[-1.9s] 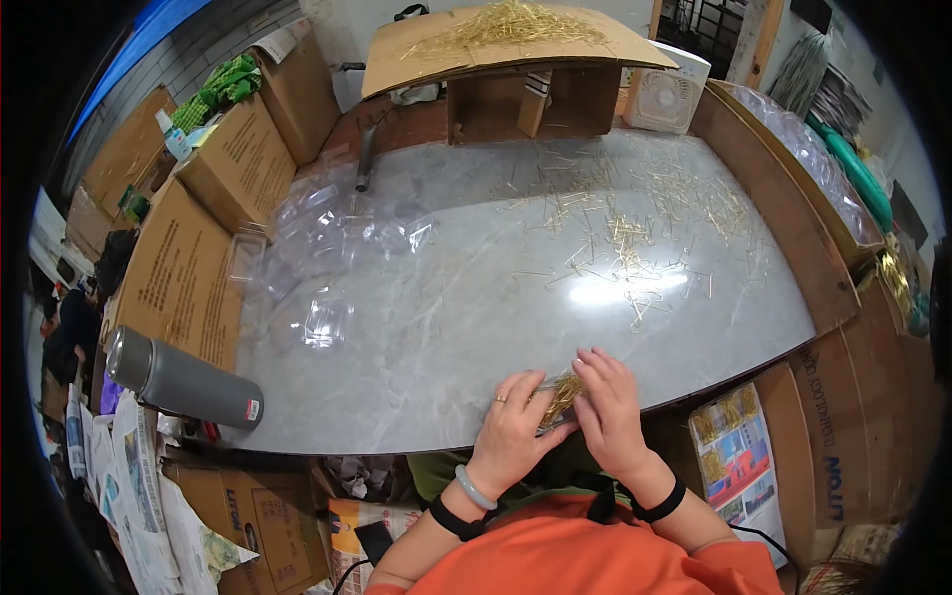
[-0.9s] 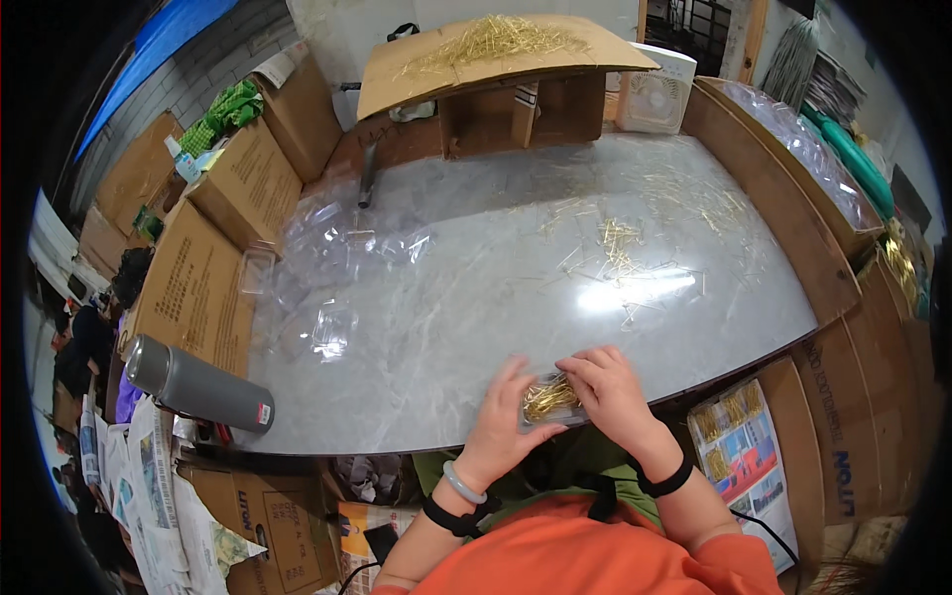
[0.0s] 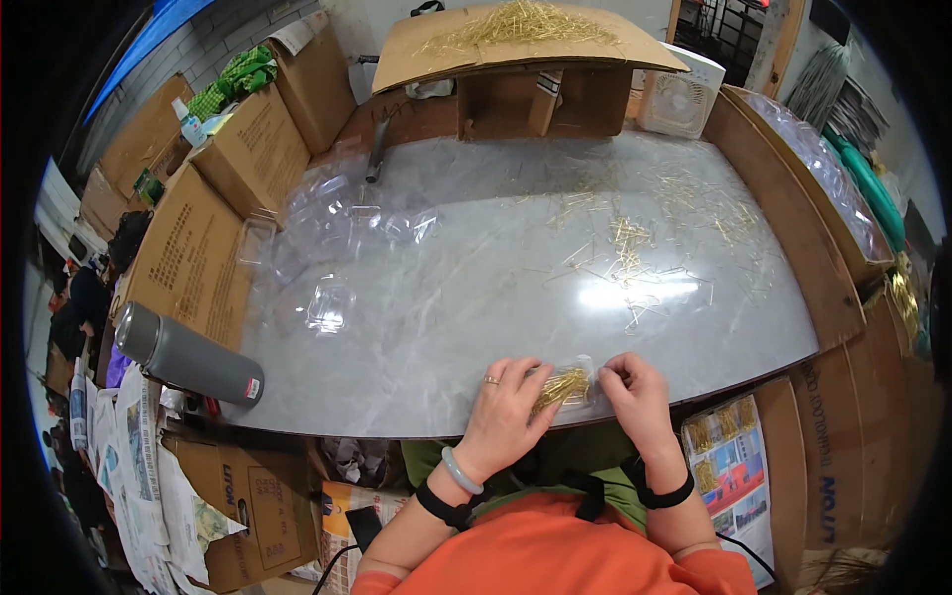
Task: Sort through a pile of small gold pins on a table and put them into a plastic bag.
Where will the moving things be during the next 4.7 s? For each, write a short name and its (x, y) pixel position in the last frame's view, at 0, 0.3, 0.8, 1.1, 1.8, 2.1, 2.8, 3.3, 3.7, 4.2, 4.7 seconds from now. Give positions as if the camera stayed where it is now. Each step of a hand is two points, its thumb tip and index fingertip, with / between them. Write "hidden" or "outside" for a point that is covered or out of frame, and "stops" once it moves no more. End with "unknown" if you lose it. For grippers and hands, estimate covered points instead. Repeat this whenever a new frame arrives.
left hand: (553, 406)/(549, 366) (565, 413)/(559, 367) (566, 411)/(556, 365) (569, 413)/(555, 365) (566, 413)/(549, 365) (567, 415)/(546, 365) (566, 420)/(541, 362) (558, 424)/(534, 360) (560, 425)/(538, 357) (513, 399)/(510, 337) (546, 404)/(552, 367)
right hand: (601, 371)/(603, 373) (604, 385)/(601, 385) (602, 359)/(609, 352) (617, 361)/(618, 367) (587, 389)/(591, 385) (586, 380)/(592, 373) (577, 396)/(595, 376) (547, 400)/(569, 362) (547, 396)/(564, 366) (547, 407)/(563, 362) (549, 411)/(578, 342)

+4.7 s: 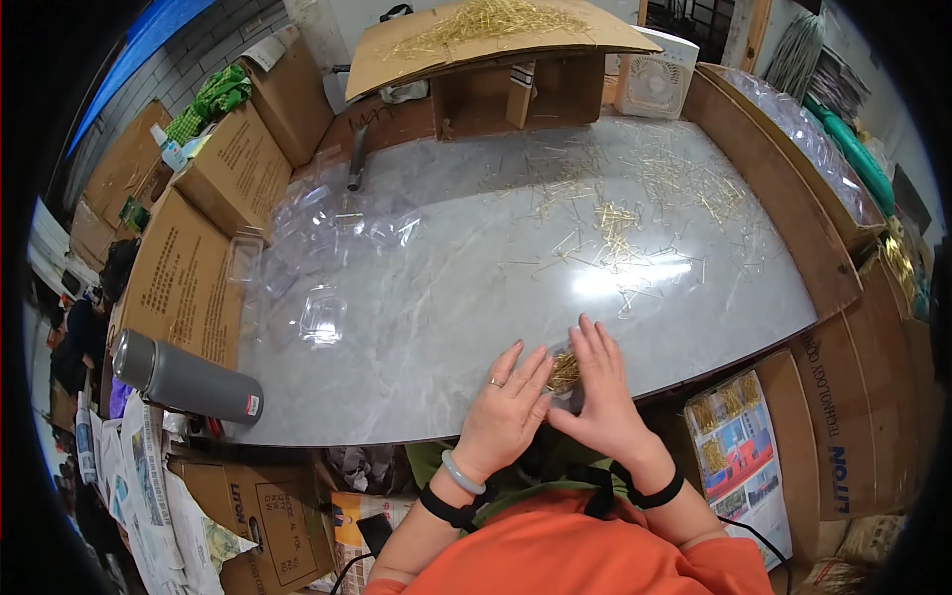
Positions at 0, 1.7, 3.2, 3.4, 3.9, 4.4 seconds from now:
left hand: (545, 396)/(547, 358) (508, 379)/(512, 341) (549, 391)/(555, 351) (552, 391)/(555, 349) (548, 390)/(552, 352) (551, 393)/(536, 344)
right hand: (548, 403)/(571, 331) (555, 385)/(559, 342) (588, 382)/(592, 371) (592, 373)/(593, 364) (586, 367)/(594, 336) (575, 382)/(583, 352)

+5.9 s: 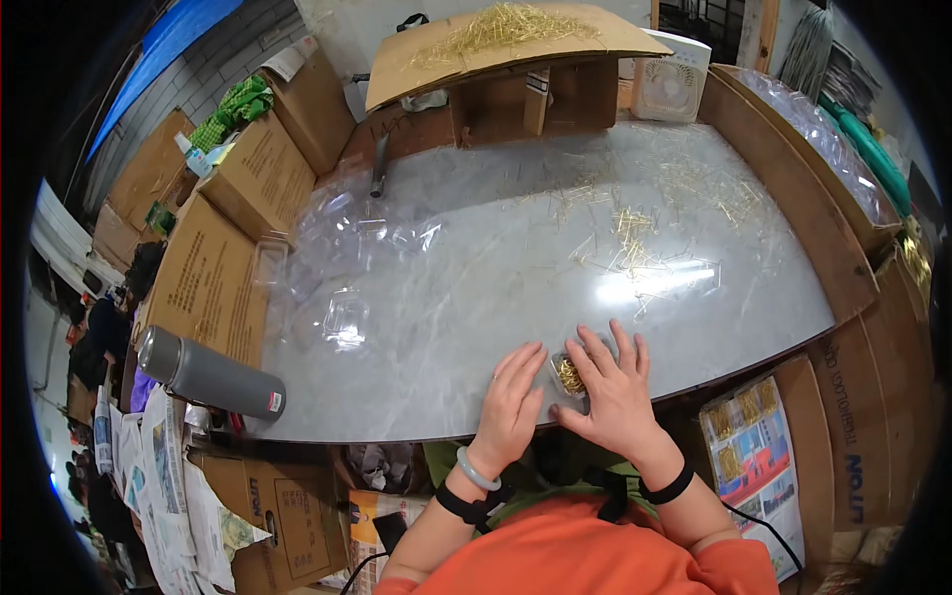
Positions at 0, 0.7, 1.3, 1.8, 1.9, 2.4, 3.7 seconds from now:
clear plastic box of gold pins: (570, 373) (570, 381) (576, 362) (588, 346) (586, 344) (564, 367) (560, 380)
left hand: (537, 391)/(542, 352) (539, 392)/(547, 356) (535, 383)/(543, 348) (570, 376)/(547, 334) (575, 378)/(548, 334) (562, 380)/(530, 337) (566, 407)/(550, 355)
right hand: (567, 397)/(574, 346) (561, 389)/(573, 354) (561, 369)/(571, 336) (616, 320)/(618, 290) (613, 322)/(613, 291) (597, 376)/(600, 365) (580, 363)/(584, 354)

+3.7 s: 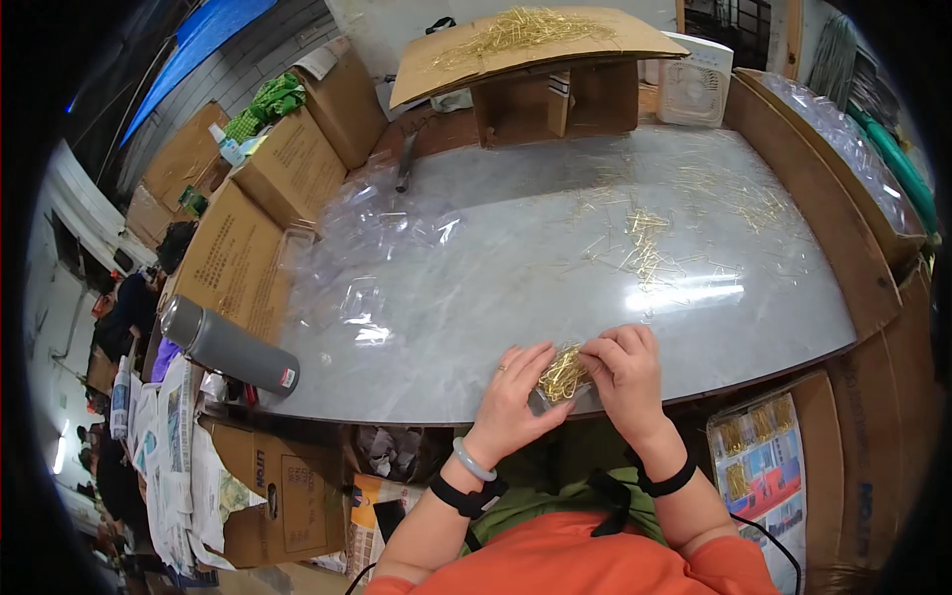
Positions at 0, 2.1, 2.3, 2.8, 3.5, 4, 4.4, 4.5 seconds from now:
clear plastic box of gold pins: (561, 376) (557, 352) (562, 349) (556, 358) (562, 360) stops
right hand: (583, 361)/(586, 352) (581, 386)/(575, 337) (637, 330)/(644, 289) (595, 366)/(583, 343) (608, 357)/(610, 340) (586, 366)/(585, 350) (590, 376)/(590, 348) (589, 370)/(591, 344)

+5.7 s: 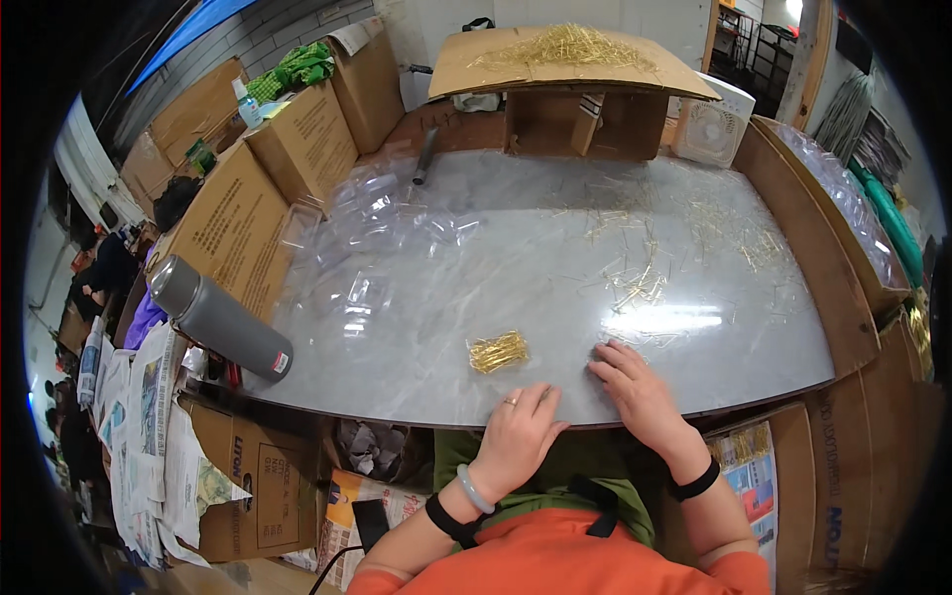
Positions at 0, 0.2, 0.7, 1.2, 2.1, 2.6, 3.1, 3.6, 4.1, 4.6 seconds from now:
small bunch of gold pins: hidden (600, 361) (588, 388) (593, 387) (585, 387) (572, 388) (563, 382) (575, 382) (587, 382) (578, 382)
left hand: (561, 429)/(555, 392) (561, 416)/(544, 370) (581, 418)/(572, 352) (584, 406)/(588, 360) (566, 401)/(579, 359) (563, 409)/(565, 349) (557, 398)/(561, 373) (566, 409)/(569, 359) (561, 399)/(569, 360) (562, 395)/(570, 361)
right hand: (598, 395)/(595, 366) (614, 392)/(608, 367) (615, 405)/(621, 378) (600, 389)/(612, 344) (593, 400)/(589, 341) (592, 402)/(582, 366) (591, 399)/(576, 374) (580, 404)/(574, 367) (599, 398)/(598, 359) (586, 395)/(580, 369)

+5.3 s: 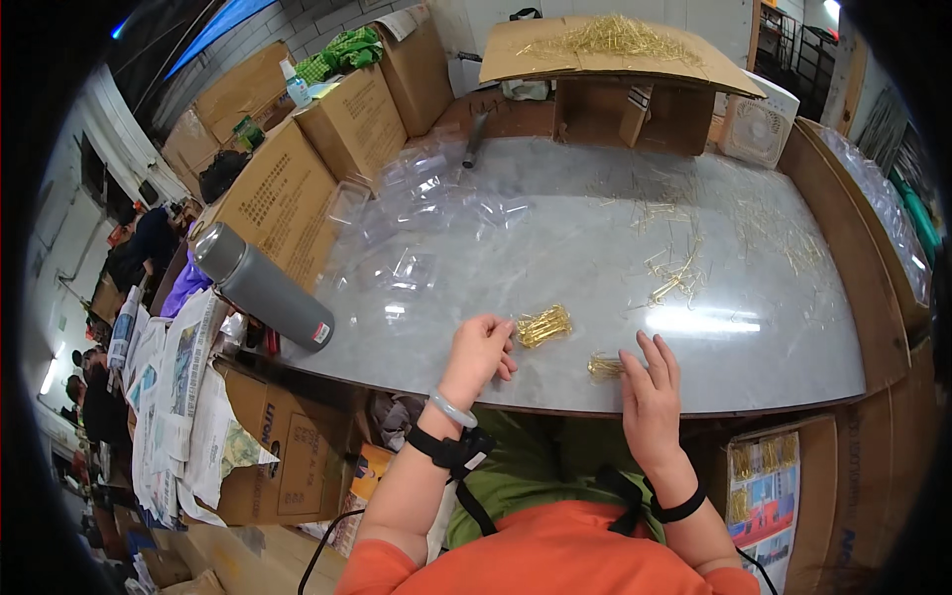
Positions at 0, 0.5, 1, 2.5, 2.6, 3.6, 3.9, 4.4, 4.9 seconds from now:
clear plastic box of gold pins: (543, 326) (556, 401) (561, 431) (573, 433) (577, 422) (605, 370) stops
left hand: (510, 322)/(512, 335) (512, 390)/(525, 394) (516, 416)/(532, 424) (562, 409)/(571, 408) (565, 397)/(572, 395) (591, 389)/(593, 350) (587, 384)/(588, 348) (586, 382)/(589, 350) (592, 385)/(596, 352)
right hand: (629, 376)/(626, 353) (592, 390)/(587, 365) (596, 430)/(595, 395) (576, 462)/(580, 421) (577, 452)/(584, 410) (609, 403)/(627, 354) (627, 389)/(638, 347) (609, 385)/(613, 353) (621, 373)/(627, 357)

